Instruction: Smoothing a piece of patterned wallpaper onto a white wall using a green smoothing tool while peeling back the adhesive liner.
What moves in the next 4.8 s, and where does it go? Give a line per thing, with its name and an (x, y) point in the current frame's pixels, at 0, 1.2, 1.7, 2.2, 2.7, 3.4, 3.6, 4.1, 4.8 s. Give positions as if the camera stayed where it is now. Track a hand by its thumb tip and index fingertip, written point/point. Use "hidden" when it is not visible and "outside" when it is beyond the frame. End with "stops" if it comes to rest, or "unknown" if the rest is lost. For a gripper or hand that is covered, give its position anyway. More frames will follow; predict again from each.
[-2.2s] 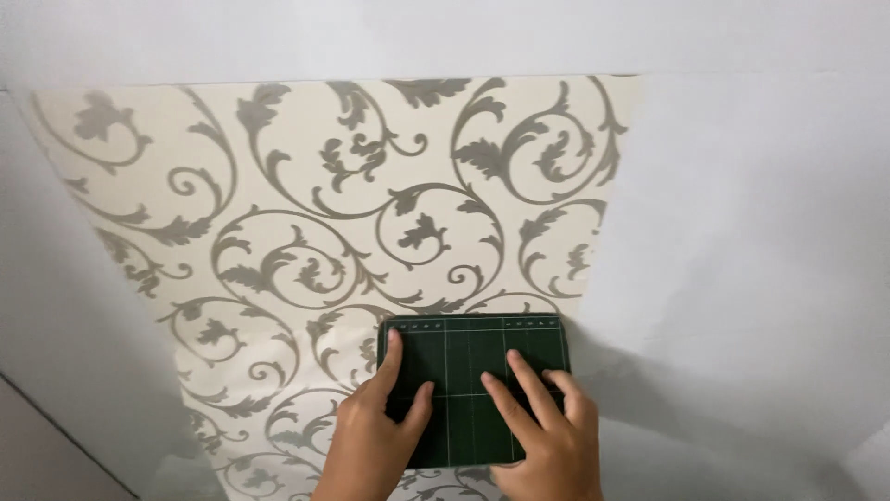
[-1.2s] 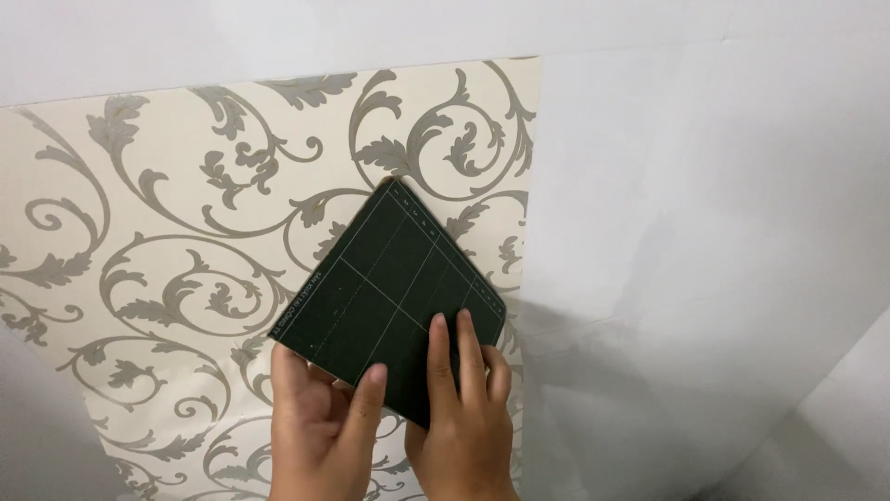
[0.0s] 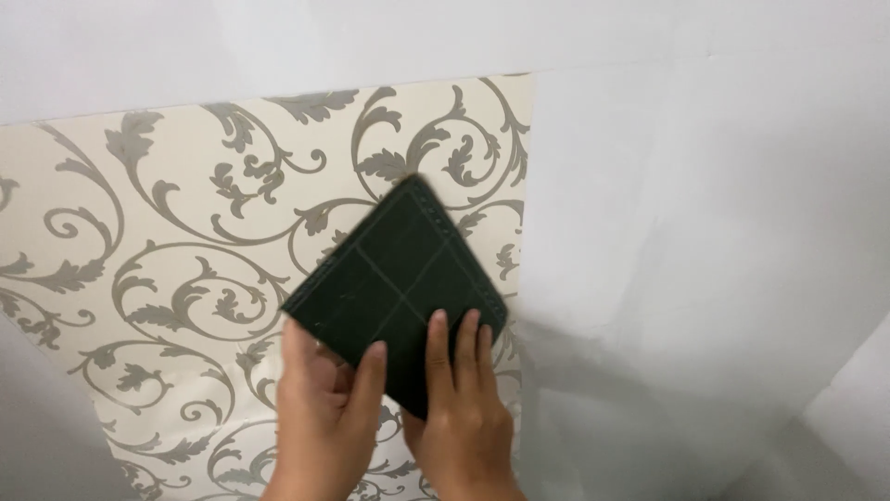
green gridded smoothing tool: (398, 292) (414, 295) (456, 288) (423, 322) (420, 369) (410, 347) (383, 293) (329, 336) (212, 380)
left hand: (378, 348)/(344, 306) (401, 355)/(381, 304) (431, 332)/(394, 297) (366, 391)/(318, 312) (345, 423)/(309, 359) (322, 422)/(279, 324) (291, 370)/(250, 283) (228, 420)/(183, 323) (107, 449)/(93, 357)
right hand: (409, 392)/(440, 318) (404, 388)/(451, 321) (448, 367)/(487, 311) (424, 402)/(448, 300) (398, 456)/(426, 352) (479, 381)/(425, 330) (457, 347)/(391, 293) (397, 391)/(348, 331) (298, 453)/(222, 380)

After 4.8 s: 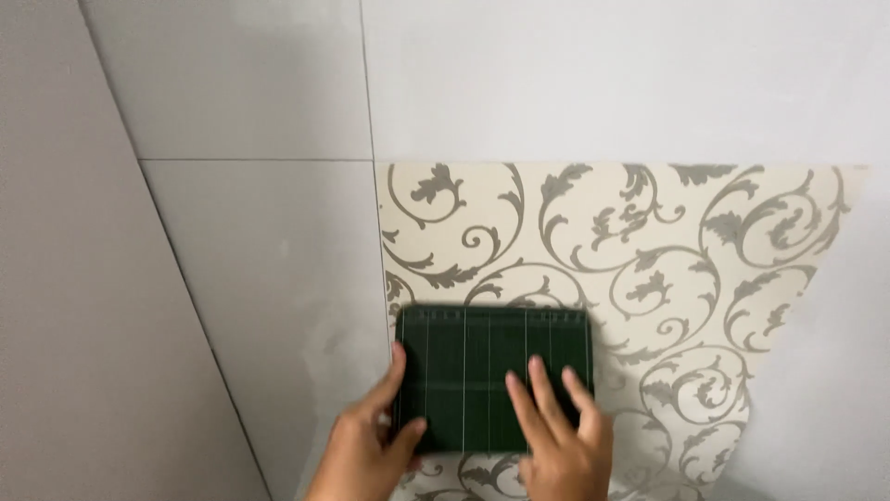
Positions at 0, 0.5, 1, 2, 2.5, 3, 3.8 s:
green gridded smoothing tool: (492, 380) (492, 347) (496, 399) (507, 384) (491, 382) (501, 354) (487, 382)
left hand: (421, 424)/(399, 342) (418, 394)/(387, 309) (535, 396)/(511, 345) unknown
right hand: (542, 460)/(509, 381) (550, 414)/(512, 348) (517, 451)/(515, 394) (558, 445)/(526, 388) (546, 451)/(507, 387) (561, 424)/(523, 362) (540, 443)/(505, 379)

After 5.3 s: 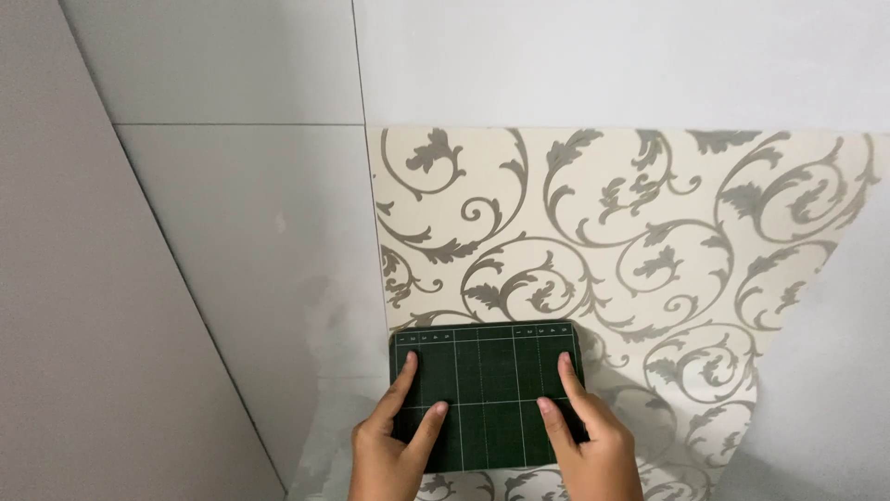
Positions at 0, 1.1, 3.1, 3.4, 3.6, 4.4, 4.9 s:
green gridded smoothing tool: (488, 397) (591, 391) (716, 349) (748, 347) (722, 322) (730, 362) (746, 259)
left hand: (439, 406)/(409, 355) (547, 396)/(509, 339) (658, 363)/(614, 312) unknown
right hand: (544, 408)/(562, 359) (660, 397)/(671, 354) (786, 350)/(804, 306) (810, 350)/(832, 301) (804, 325)/(824, 279) (806, 356)/(825, 317) (829, 261)/(851, 215)

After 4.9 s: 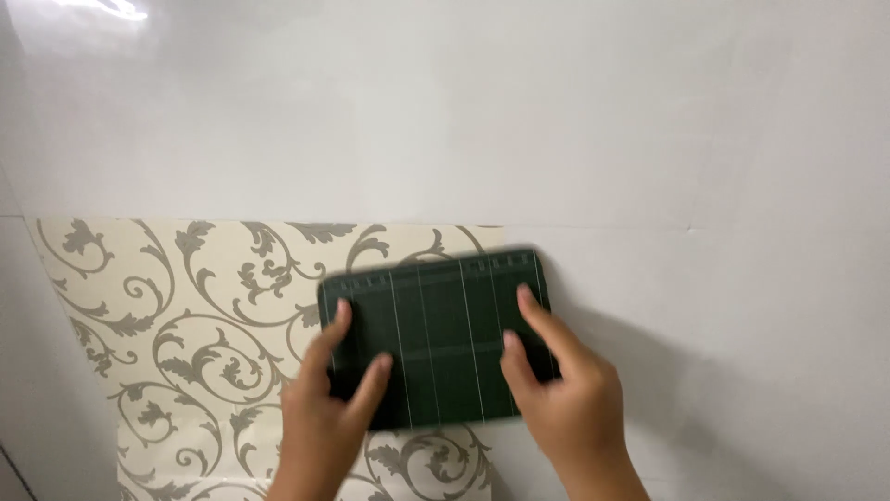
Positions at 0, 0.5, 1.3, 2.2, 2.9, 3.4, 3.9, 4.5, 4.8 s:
green gridded smoothing tool: (438, 342) (434, 413) (339, 439) (161, 406) (203, 420) (210, 478) outside (219, 495) (206, 498)
left hand: (384, 369)/(348, 311) (379, 423)/(349, 359) (282, 448)/(268, 380) (101, 407)/(122, 351) (152, 427)/(161, 367) (166, 483)/(168, 419) outside/(168, 483) (168, 493)/(179, 438) (147, 492)/(170, 439)
right hand: (512, 348)/(523, 301) (514, 418)/(529, 368) unknown

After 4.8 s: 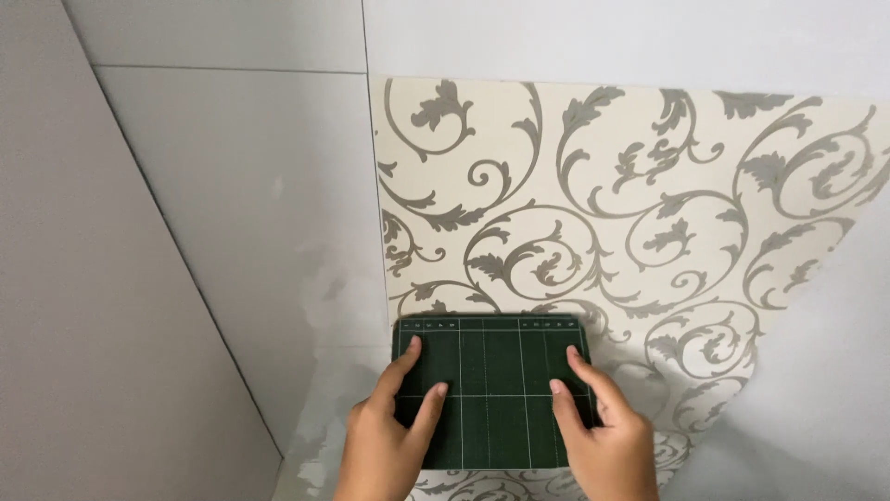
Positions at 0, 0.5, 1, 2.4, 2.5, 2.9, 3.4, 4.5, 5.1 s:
green gridded smoothing tool: (492, 391) (491, 399) (487, 407) (496, 393) (492, 404) (508, 400) (525, 399) (560, 404) (565, 409)
left hand: (439, 389)/(416, 341) (443, 400)/(420, 354) (439, 405)/(419, 361) (449, 387)/(422, 344) (445, 403)/(421, 357) (460, 397)/(433, 353) (473, 397)/(446, 350) (510, 406)/(479, 365) (520, 414)/(491, 371)
right hand: (557, 392)/(567, 354) (551, 400)/(559, 368) (546, 409)/(554, 375) (562, 395)/(566, 358) (555, 406)/(562, 369) (569, 405)/(575, 366) (597, 399)/(602, 356) (624, 406)/(630, 366) (627, 412)/(636, 380)

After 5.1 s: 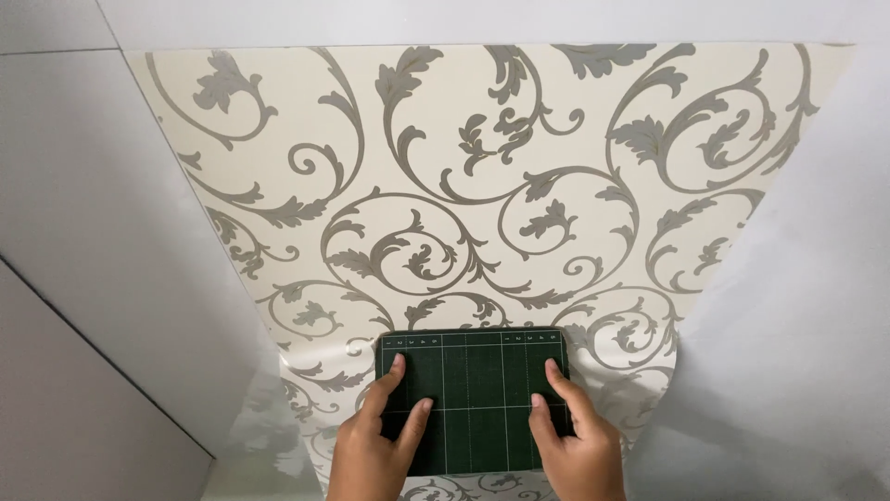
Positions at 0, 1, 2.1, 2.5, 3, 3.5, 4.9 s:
green gridded smoothing tool: (473, 402) (523, 395) (571, 407) (567, 401) hidden hidden hidden
left hand: (426, 408)/(401, 364) (476, 401)/(451, 350) (520, 412)/(495, 362) (515, 407)/(488, 362) (325, 403)/(301, 377) (299, 406)/(304, 416) (291, 406)/(295, 428)
right hand: (538, 403)/(548, 369) (588, 399)/(601, 360) (635, 405)/(644, 371) (631, 400)/(642, 362) (744, 422)/(729, 423) (642, 404)/(644, 421) (667, 421)/(674, 444)

